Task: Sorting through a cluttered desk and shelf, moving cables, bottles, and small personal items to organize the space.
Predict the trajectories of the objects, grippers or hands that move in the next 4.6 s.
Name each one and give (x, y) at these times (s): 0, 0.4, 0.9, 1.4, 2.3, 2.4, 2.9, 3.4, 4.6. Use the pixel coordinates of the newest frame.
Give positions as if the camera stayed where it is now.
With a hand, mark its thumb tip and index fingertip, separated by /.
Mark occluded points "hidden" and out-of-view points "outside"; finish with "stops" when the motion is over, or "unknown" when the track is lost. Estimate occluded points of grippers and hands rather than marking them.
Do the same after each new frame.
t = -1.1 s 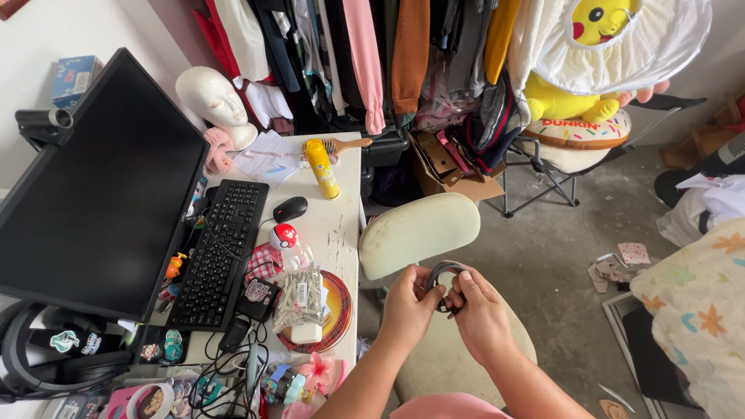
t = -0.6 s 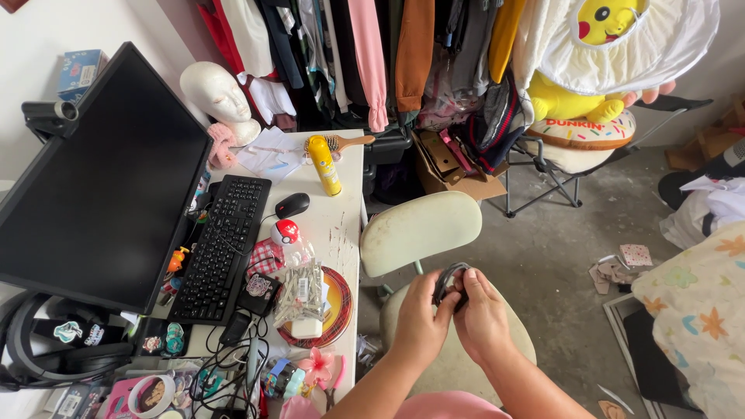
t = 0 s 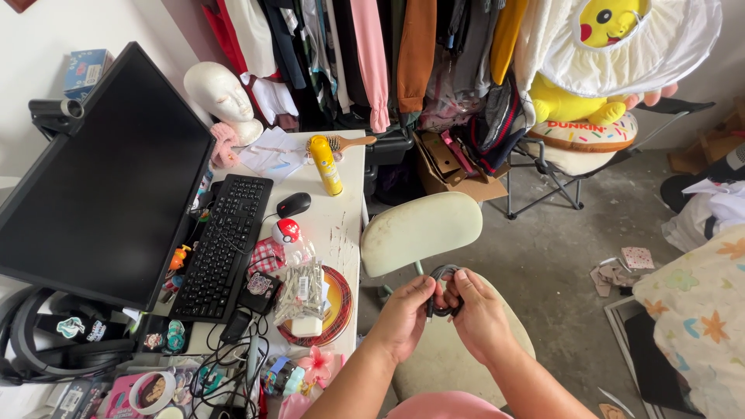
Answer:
coiled black cable: (446, 290) (449, 286) (442, 288) (458, 278) (452, 279) (452, 279) (439, 285) (415, 272) (431, 276)
left hand: (434, 278)/(437, 297) (431, 280)/(425, 273) (419, 251)/(417, 253) (440, 276)/(455, 284) (435, 293)/(435, 256) (431, 289)/(433, 256) (442, 288)/(431, 274) (402, 266)/(405, 282) (422, 278)/(412, 288)
right hand: (461, 271)/(447, 285) (470, 272)/(450, 276) (455, 275)/(437, 266) (476, 263)/(457, 255) (470, 268)/(454, 261) (473, 267)/(457, 262) (460, 269)/(442, 271) (445, 287)/(438, 276) (439, 276)/(444, 278)

